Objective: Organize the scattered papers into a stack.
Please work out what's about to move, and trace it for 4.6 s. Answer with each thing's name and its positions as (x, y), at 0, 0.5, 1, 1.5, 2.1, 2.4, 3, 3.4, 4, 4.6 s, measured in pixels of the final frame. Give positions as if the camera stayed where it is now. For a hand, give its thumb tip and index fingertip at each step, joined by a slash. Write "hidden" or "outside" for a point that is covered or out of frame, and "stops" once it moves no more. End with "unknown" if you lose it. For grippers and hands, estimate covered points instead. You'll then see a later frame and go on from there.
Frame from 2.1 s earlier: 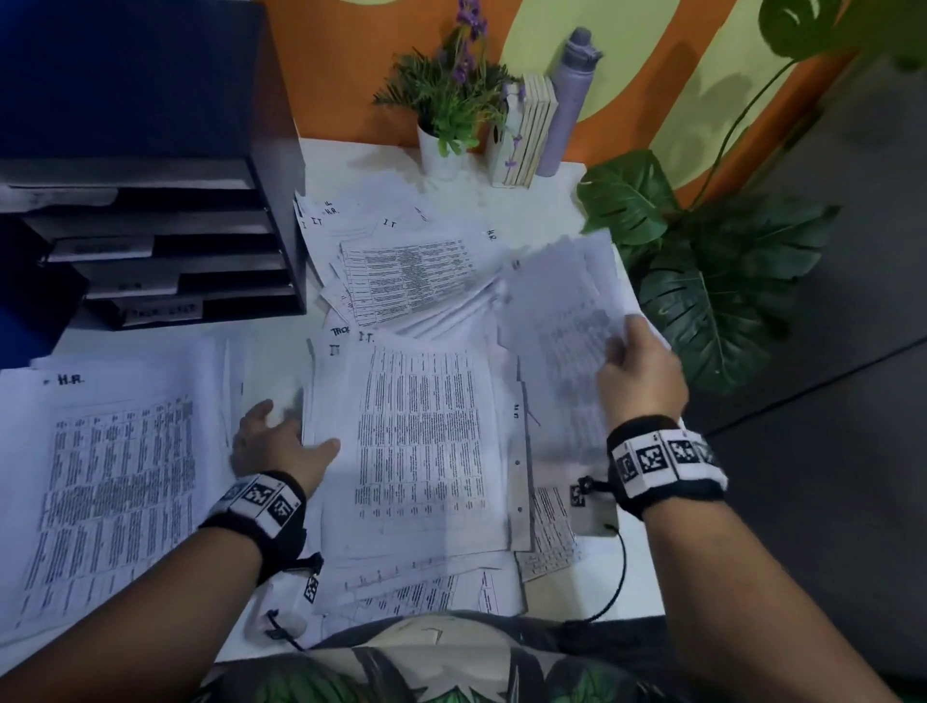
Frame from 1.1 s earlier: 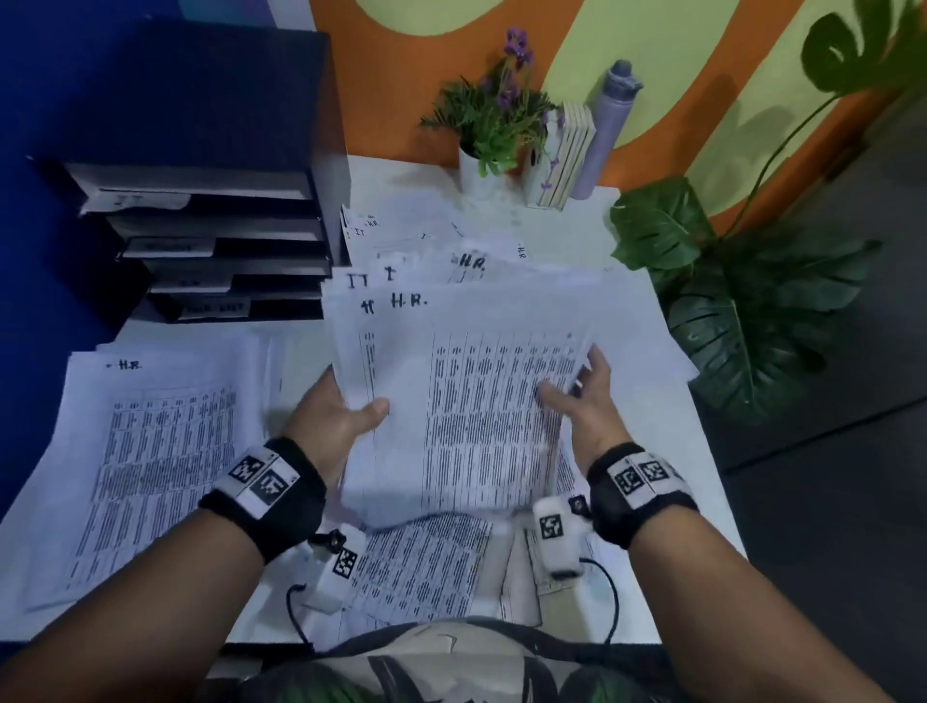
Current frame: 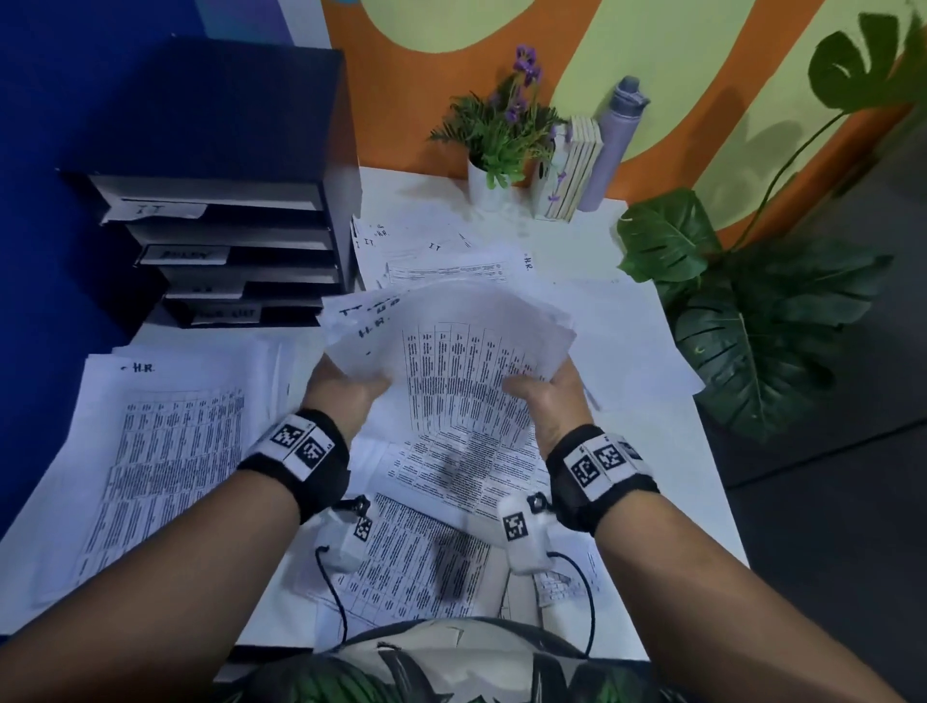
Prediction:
bunch of printed sheets marked H.R.: (452, 362) (394, 366) (171, 448) (150, 470) stops
bunch of table sheets with H.R. in the corner: (463, 475) (454, 471) (447, 468) (464, 458) (455, 490) (469, 477) (455, 444) (449, 468) (479, 446) (514, 492)
left hand: (386, 366)/(377, 355) (312, 401)/(301, 372) (71, 502)/(50, 489) (284, 444)/(297, 424) (362, 521)/(351, 519) (367, 519)/(375, 508) (388, 450)/(367, 430) (386, 459)/(362, 426) (396, 427)/(395, 403) (350, 421)/(357, 417)
right hand: (495, 383)/(514, 337) (437, 375)/(446, 348) (417, 428)/(415, 412) (520, 415)/(515, 391) (533, 476)/(552, 442) (542, 472)/(561, 425) (531, 453)/(532, 443) (533, 468)/(524, 457) (536, 438)/(539, 426) (561, 457)/(559, 451)

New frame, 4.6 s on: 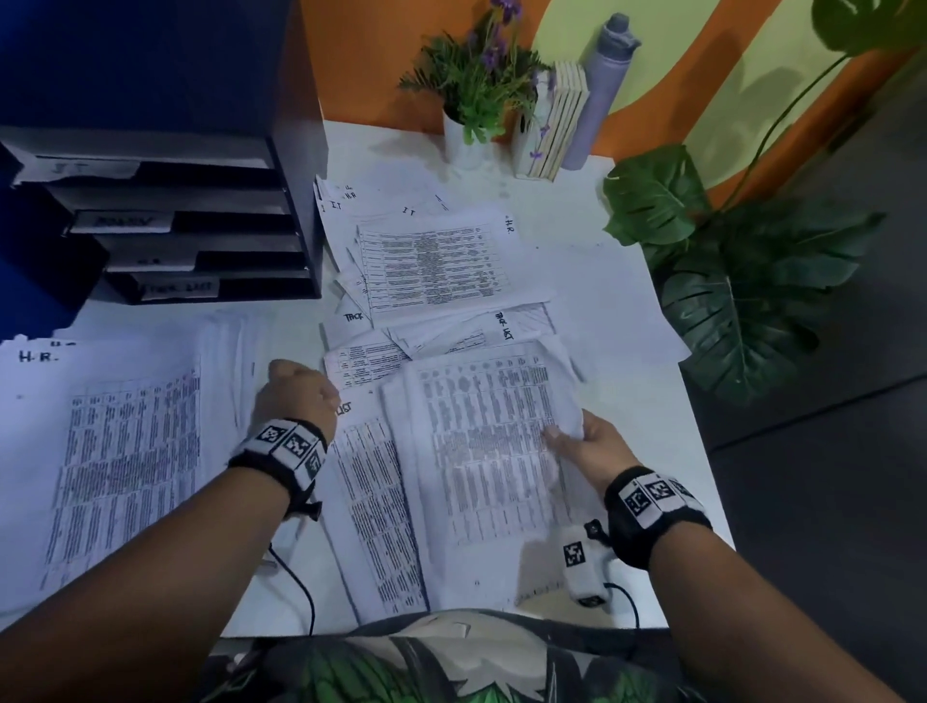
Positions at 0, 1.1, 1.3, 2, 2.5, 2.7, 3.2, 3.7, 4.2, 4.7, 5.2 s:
bunch of table sheets with H.R. in the corner: (495, 471) (369, 391) (359, 403) (366, 390) (326, 408) hidden hidden hidden hidden hidden hidden
bunch of table sheets headed H.R.: (437, 265) (437, 265) (437, 265) (542, 155) (421, 412) (406, 407) (432, 330) (424, 337) (307, 351) (89, 477) (96, 460)
left hand: (322, 401)/(329, 397) (307, 406)/(291, 394) (294, 423)/(283, 407) (305, 404)/(294, 390) (308, 370)/(306, 383) (343, 399)/(334, 362) (362, 321)/(324, 284) (346, 356)/(326, 334) (218, 416)/(207, 394) (43, 526)/outside (323, 394)/(305, 363)
right hand: (544, 432)/(543, 426) (526, 310)/(517, 320) (512, 299)/(508, 302) (595, 196)/(602, 174) (501, 357)/(496, 316) (471, 361)/(488, 328) (506, 341)/(540, 278) (496, 359)/(502, 327) (442, 362)/(436, 337) (446, 408)/(434, 398) (558, 395)/(554, 378)

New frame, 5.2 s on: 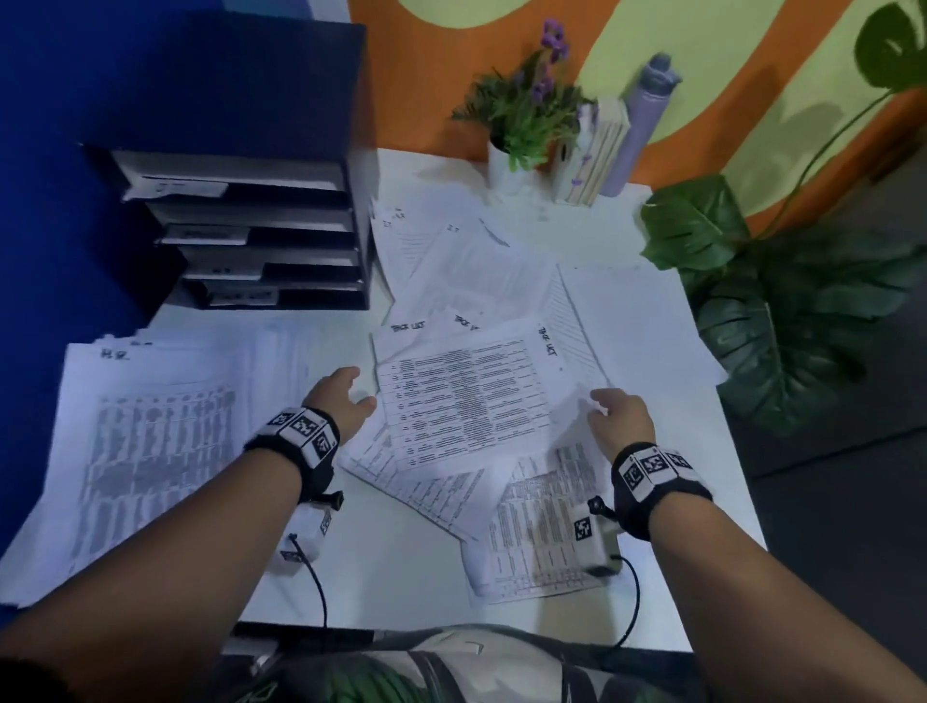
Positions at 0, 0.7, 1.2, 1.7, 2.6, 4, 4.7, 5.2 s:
bunch of sheets marked Task List: (466, 399) (513, 429) (500, 473) (462, 426) (449, 364) (446, 448) hidden hidden
bunch of sheets marked Admin: (637, 326) (637, 326) (637, 326) (637, 326) (623, 347) (588, 374) (433, 481) (439, 487)
left hand: (373, 398)/(357, 369) (422, 412)/(414, 399) (459, 440)/(431, 416) (405, 404)/(381, 402) (402, 343)/(387, 341) (393, 429)/(356, 388) (388, 415)/(376, 416) (394, 439)/(377, 409)
right hand: (596, 411)/(592, 395) (608, 397)/(602, 381) (590, 404)/(602, 374) (599, 428)/(609, 411) (698, 326)/(693, 330) (660, 349)/(675, 316) (516, 428)/(529, 419) (522, 445)/(518, 452)

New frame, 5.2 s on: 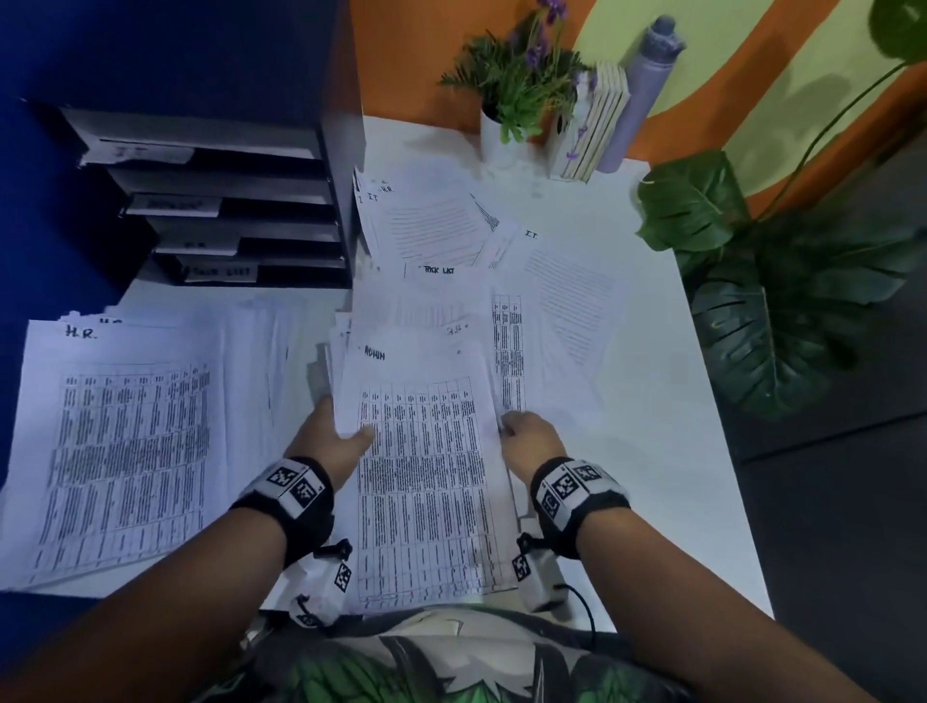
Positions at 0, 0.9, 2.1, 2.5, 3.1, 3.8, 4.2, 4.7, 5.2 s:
bunch of sheets marked Admin: (423, 471) (453, 319) (196, 361) (146, 433) (126, 437) stops
bunch of table sheets headed Task List: (478, 304) (478, 304) (478, 304) (478, 304) (478, 304) (489, 322) (551, 309) (531, 292) (437, 379)
bunch of text sheets marked I.T.: (420, 220) (420, 220) (420, 220) (420, 220) (420, 220) (420, 220) (448, 230) (412, 301) (350, 336)
left hand: (375, 424)/(358, 392) (392, 307)/(348, 264) (73, 443)/(71, 428) (106, 438)/(60, 392) (389, 330)/(365, 310) (419, 292)/(406, 277) (433, 273)/(415, 261) (392, 354)/(398, 318) (367, 389)/(329, 367)
right hand: (508, 430)/(504, 437) (517, 335)/(544, 260) (402, 377)/(393, 357) (422, 379)/(411, 368) (595, 348)/(610, 334) (537, 352)/(560, 292) (613, 343)/(617, 328) (587, 332)/(582, 324) (513, 387)/(513, 361)

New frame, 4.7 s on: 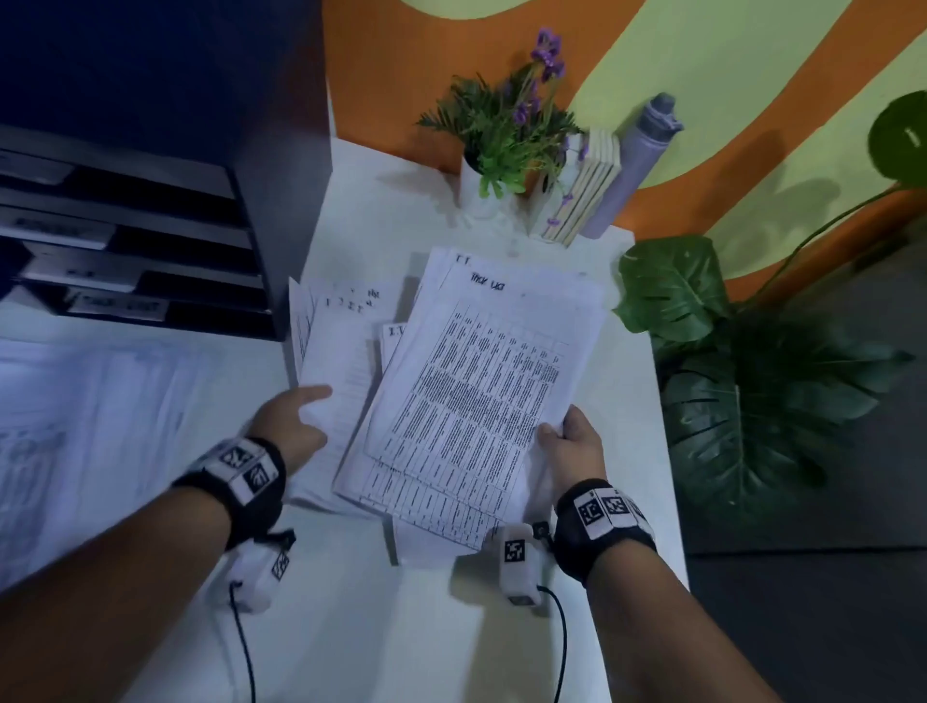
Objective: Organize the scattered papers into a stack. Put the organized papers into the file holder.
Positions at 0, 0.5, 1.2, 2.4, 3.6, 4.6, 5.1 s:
bunch of table sheets headed Task List: (478, 399) (353, 494) (329, 409) (297, 452) outside (200, 555) (375, 586)
bunch of text sheets marked I.T.: (336, 384) (245, 429) (90, 323) hidden hidden (102, 444) (280, 489)
left hand: (312, 431)/(329, 387) (266, 484)/(228, 444) (245, 438)/(211, 399) (219, 492)/(223, 455) outside (129, 563)/(112, 497) (307, 553)/(229, 474)
right hand: (545, 429)/(539, 420) (452, 487)/(457, 452) (451, 436)/(494, 377) (393, 511)/(406, 450) (56, 557)/(82, 540) (308, 578)/(342, 506) (445, 558)/(483, 530)

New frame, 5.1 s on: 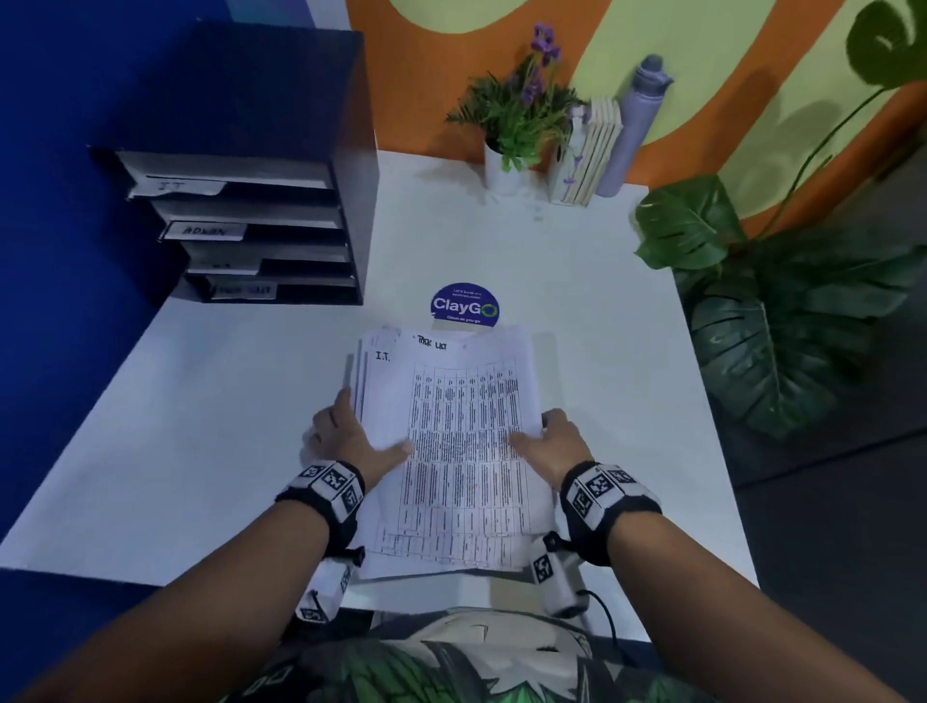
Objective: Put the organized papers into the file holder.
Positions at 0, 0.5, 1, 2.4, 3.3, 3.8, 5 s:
bunch of table sheets headed Task List: (461, 442) (435, 431) (436, 425) (464, 352) (621, 338) (623, 323) (623, 323)
bunch of text sheets marked I.T.: (382, 391) (350, 376) (336, 380) (397, 428) (397, 428) (397, 428) (435, 429)
left hand: (407, 440)/(344, 391) (337, 423)/(324, 383) (360, 433)/(325, 411) (397, 361)/(389, 333) (391, 457)/(384, 396) (345, 434)/(320, 394) (356, 430)/(338, 414)
right hand: (510, 432)/(538, 420) (501, 419)/(506, 409) (516, 424)/(527, 421) (537, 402)/(556, 353) (606, 403)/(582, 390) (538, 371)/(544, 352) (516, 433)/(521, 434)

